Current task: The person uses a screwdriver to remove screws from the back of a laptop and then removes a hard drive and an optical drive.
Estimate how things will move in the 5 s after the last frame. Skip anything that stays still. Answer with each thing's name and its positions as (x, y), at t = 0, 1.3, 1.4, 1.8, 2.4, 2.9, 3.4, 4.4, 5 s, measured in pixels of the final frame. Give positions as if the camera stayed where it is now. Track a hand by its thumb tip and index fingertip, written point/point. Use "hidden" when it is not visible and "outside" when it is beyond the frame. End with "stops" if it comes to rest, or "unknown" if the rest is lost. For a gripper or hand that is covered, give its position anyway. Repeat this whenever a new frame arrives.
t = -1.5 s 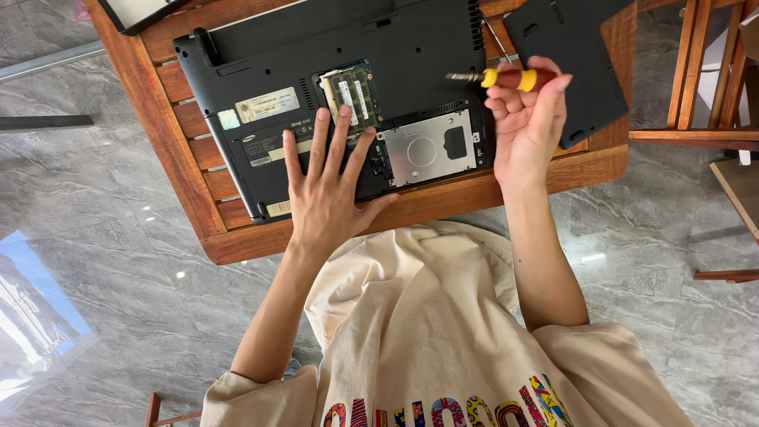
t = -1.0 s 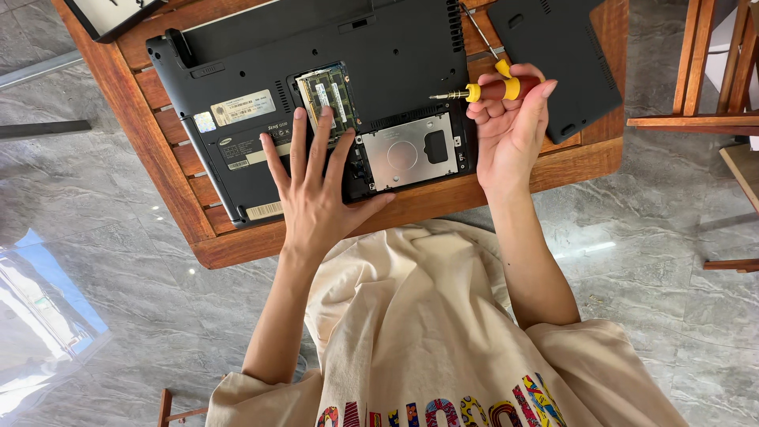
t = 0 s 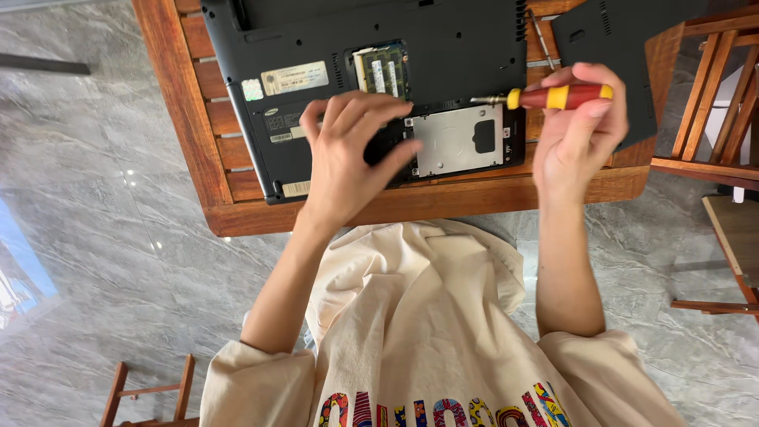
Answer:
red and yellow screwdriver: (543, 97) (432, 112) (429, 115) (420, 115) (418, 107) (411, 96) (400, 95) (434, 119) (413, 106)
left hand: (421, 140)/(409, 112) (411, 125)/(418, 115) (410, 124)/(417, 116) (418, 140)/(427, 101) (436, 133)/(409, 100) (422, 117)/(399, 107) (415, 120)/(415, 75) (424, 123)/(429, 114) (416, 122)/(402, 104)
right hand: (597, 103)/(571, 77) (432, 115)/(443, 97) (428, 119)/(439, 101) (418, 112)/(415, 102) (400, 108)/(425, 100) (386, 111)/(409, 96) (400, 90)/(393, 72) (436, 118)/(423, 113) (391, 109)/(399, 98)

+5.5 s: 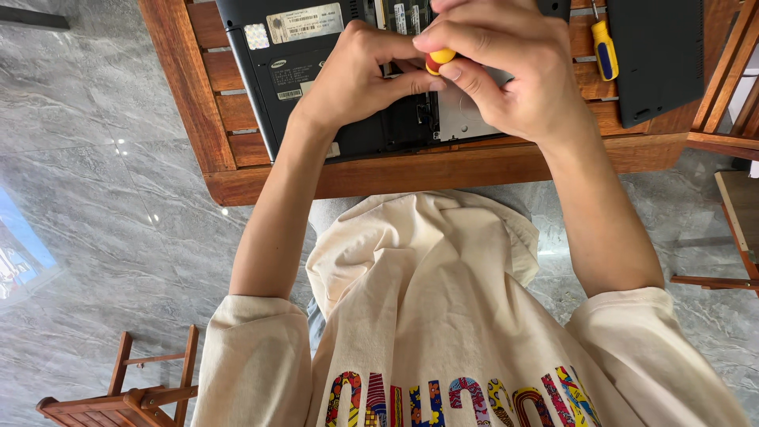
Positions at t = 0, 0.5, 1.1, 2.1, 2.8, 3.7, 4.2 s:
red and yellow screwdriver: (438, 59) (453, 44) (454, 57) (461, 39) (449, 43) (445, 50) (435, 53)
left hand: (446, 87)/(437, 80) (458, 84)/(421, 65) (449, 69)/(441, 68) (466, 81)/(458, 50) (461, 93)/(451, 64) (459, 84)/(447, 68) (465, 90)/(431, 58)
right hand: (442, 54)/(424, 44) (425, 47)/(451, 36) (423, 100)/(463, 36) (430, 40)/(444, 25) (426, 43)/(434, 27) (446, 50)/(439, 31) (411, 70)/(431, 40)

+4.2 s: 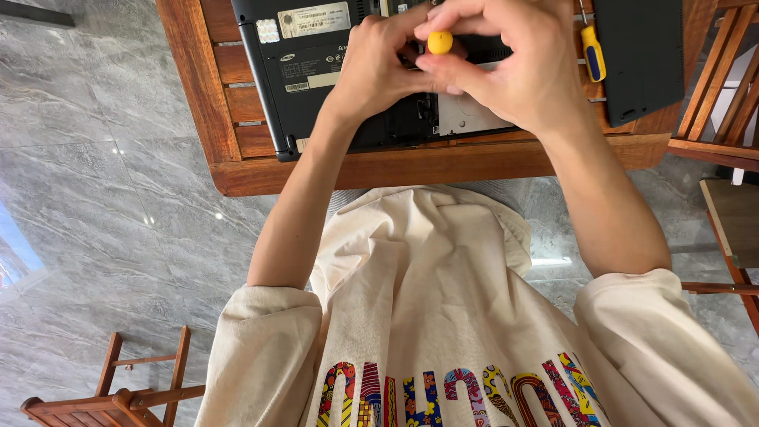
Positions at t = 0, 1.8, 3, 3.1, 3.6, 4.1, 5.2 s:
red and yellow screwdriver: (440, 44) (452, 28) (435, 39) (441, 33) (441, 35) (446, 43) (510, 8)
left hand: (467, 83)/(435, 53) (452, 66)/(461, 37) (454, 67)/(443, 42) (453, 66)/(453, 47) (449, 64)/(421, 48) (459, 67)/(437, 48) (454, 79)/(455, 49)
right hand: (417, 60)/(437, 31) (445, 32)/(436, 10) (425, 47)/(428, 23) (436, 39)/(429, 16) (420, 39)/(439, 21) (413, 62)/(423, 14) outside

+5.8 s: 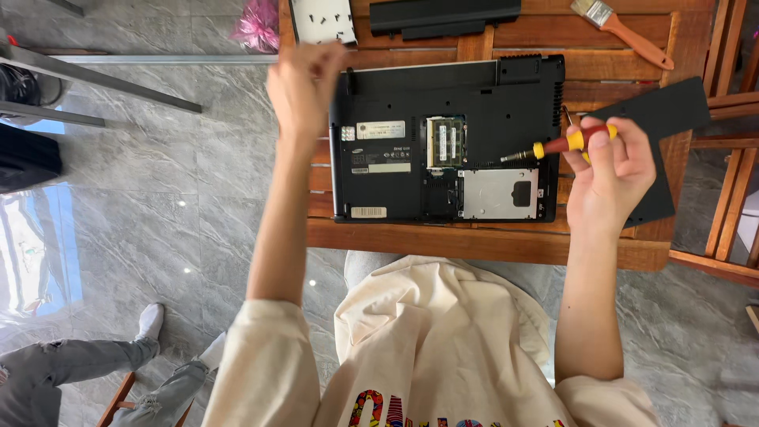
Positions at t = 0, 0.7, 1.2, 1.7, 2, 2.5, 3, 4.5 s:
red and yellow screwdriver: (562, 144) (558, 160) (549, 158) (561, 154) (522, 194) (489, 207) (487, 206) (469, 218)
left hand: (341, 56)/(348, 58) (306, 34)/(304, 43) (316, 36)/(325, 40) (312, 39)/(312, 26) (458, 184)/(471, 174) (463, 213)/(469, 206) (462, 212)/(468, 211) (467, 226)/(464, 213)
right hand: (596, 133)/(605, 127) (587, 152)/(592, 146) (579, 150)/(583, 144) (588, 154)/(603, 148) (527, 195)/(548, 179) (485, 209)/(497, 195) (482, 206)/(492, 195) (463, 220)/(463, 210)

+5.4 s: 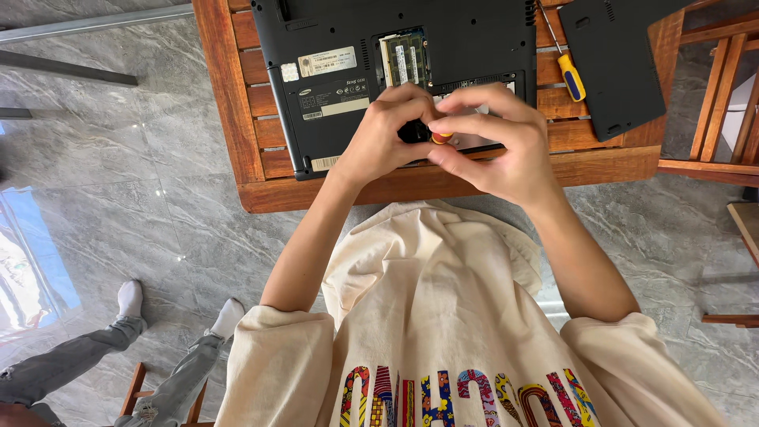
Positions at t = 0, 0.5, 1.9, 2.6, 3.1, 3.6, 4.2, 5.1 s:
red and yellow screwdriver: (440, 135) (442, 134) (449, 126) (476, 116) (439, 122) (441, 116) (441, 107) (448, 139)
left hand: (450, 143)/(431, 133) (445, 146)/(454, 120) (441, 145)/(450, 122) (462, 144)/(458, 129) (434, 149)/(435, 133) (445, 143)/(437, 123) (446, 142)/(418, 128) (446, 157)/(443, 139)
right hand: (430, 145)/(433, 127) (444, 124)/(438, 128) (444, 127)/(445, 116) (441, 121)/(477, 109) (433, 127)/(426, 103) (416, 121)/(430, 108) (419, 122)/(457, 105) (444, 141)/(436, 130)

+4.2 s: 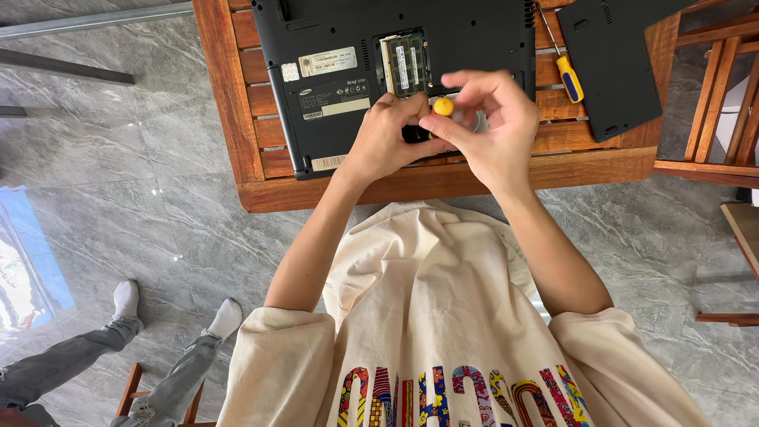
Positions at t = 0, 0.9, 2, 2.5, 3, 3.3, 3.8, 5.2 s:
red and yellow screwdriver: (442, 108) (449, 139) (453, 124) (440, 119) (443, 117) (457, 122) (463, 115) (544, 94)
left hand: (447, 142)/(419, 128) (446, 157)/(444, 140) (456, 145)/(439, 132) (442, 144)/(435, 128) (446, 144)/(441, 126) (450, 151)/(436, 130) (425, 147)/(425, 128) outside
right hand: (421, 122)/(458, 106) (445, 141)/(438, 130) (418, 133)/(438, 116) (431, 134)/(425, 103) (435, 123)/(433, 105) (431, 133)/(440, 101) (445, 116)/(473, 93) (576, 73)/(581, 71)

